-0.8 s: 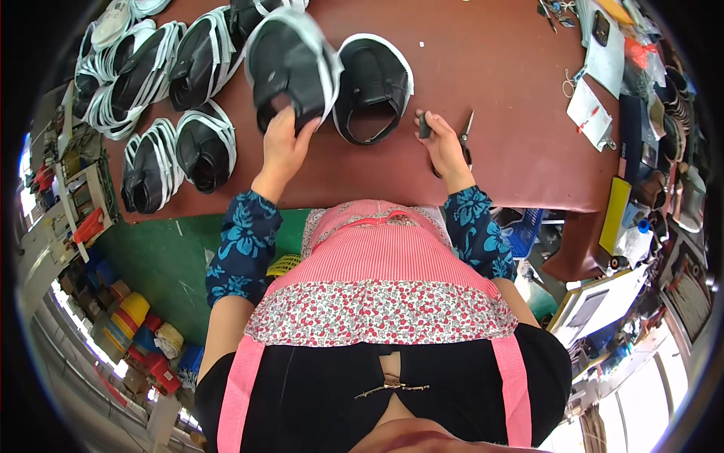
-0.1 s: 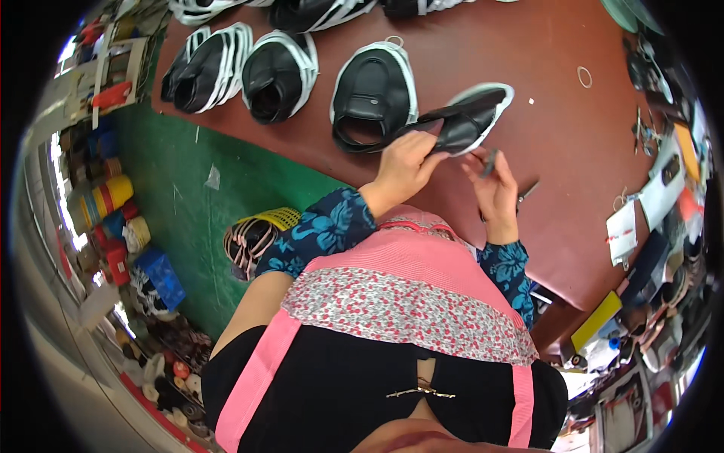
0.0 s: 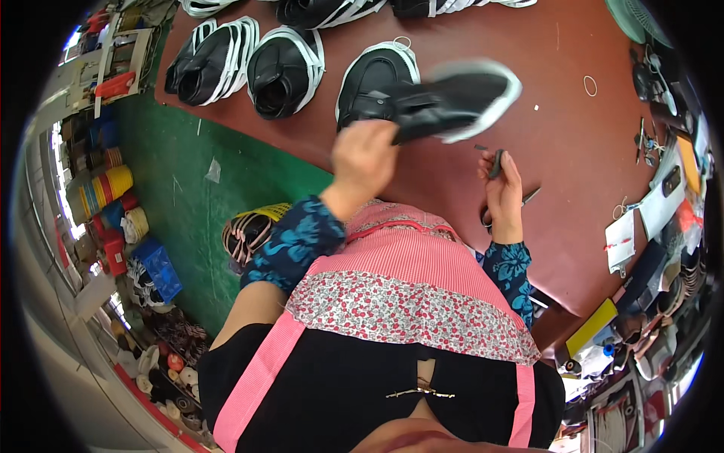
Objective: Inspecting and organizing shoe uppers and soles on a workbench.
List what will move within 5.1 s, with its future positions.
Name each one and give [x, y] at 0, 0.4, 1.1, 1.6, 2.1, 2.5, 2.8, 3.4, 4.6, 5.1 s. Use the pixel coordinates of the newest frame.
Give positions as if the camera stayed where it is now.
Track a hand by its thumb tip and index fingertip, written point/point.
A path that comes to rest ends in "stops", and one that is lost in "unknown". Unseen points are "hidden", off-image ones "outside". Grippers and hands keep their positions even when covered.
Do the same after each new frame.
black shoe upper with white edging: [450, 104] [278, 68] [272, 72] stops
black shoe upper with white edging: [373, 79] [373, 79] [298, 106] [290, 97] [303, 1] stops
black shoe upper with white edging: hidden hidden [380, 96] [380, 96] [394, 107] [393, 110] [400, 115] [378, 172] [415, 211] [420, 208]
black-handled scissors: [524, 202] [524, 202] [524, 202] [524, 202] [524, 202] [524, 202] [524, 202] [524, 202] [485, 205] [482, 197]
small dark grey block: [496, 164] [457, 152] [430, 134] [417, 124] [428, 130] [423, 143] [428, 144] hidden [470, 180] [470, 180]
left hand: [394, 143]/[391, 130] [297, 97]/[285, 92] [310, 142]/[314, 130] [334, 146]/[330, 131] [307, 8]/outside [367, 133]/[355, 125] [347, 115]/[344, 111] [389, 139]/[394, 136] [423, 179]/[423, 180] [428, 173]/[429, 174]
right hand: [507, 154]/[494, 153] [463, 138]/[456, 144] [433, 118]/[426, 126] [415, 113]/[415, 123] [434, 119]/[428, 119] [434, 132]/[425, 128] [441, 134]/[432, 131] [449, 163]/[460, 162] [491, 233]/[511, 212] [489, 223]/[507, 203]

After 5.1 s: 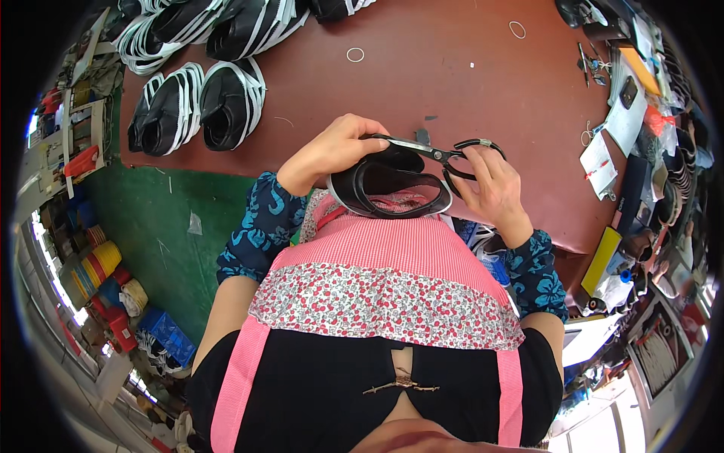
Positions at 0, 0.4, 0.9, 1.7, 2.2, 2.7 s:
black shoe upper with white edging: [387, 181] [389, 178] [361, 117] [316, 105] [212, 98] [212, 85]
black-handled scissors: [442, 155] [439, 149] [496, 144] [514, 157] stops
small dark grey block: [422, 136] [422, 136] [422, 136] [396, 140] [449, 104] hidden
left hand: [383, 145]/[386, 147] [386, 143]/[390, 145] [345, 119]/[361, 109] [320, 145]/[306, 139] [231, 118]/[217, 124] [339, 27]/[322, 3]
right hand: [455, 174]/[464, 147] [456, 167]/[462, 140] [493, 155]/[506, 142] [407, 145]/[423, 131] [455, 115]/[473, 113] outside

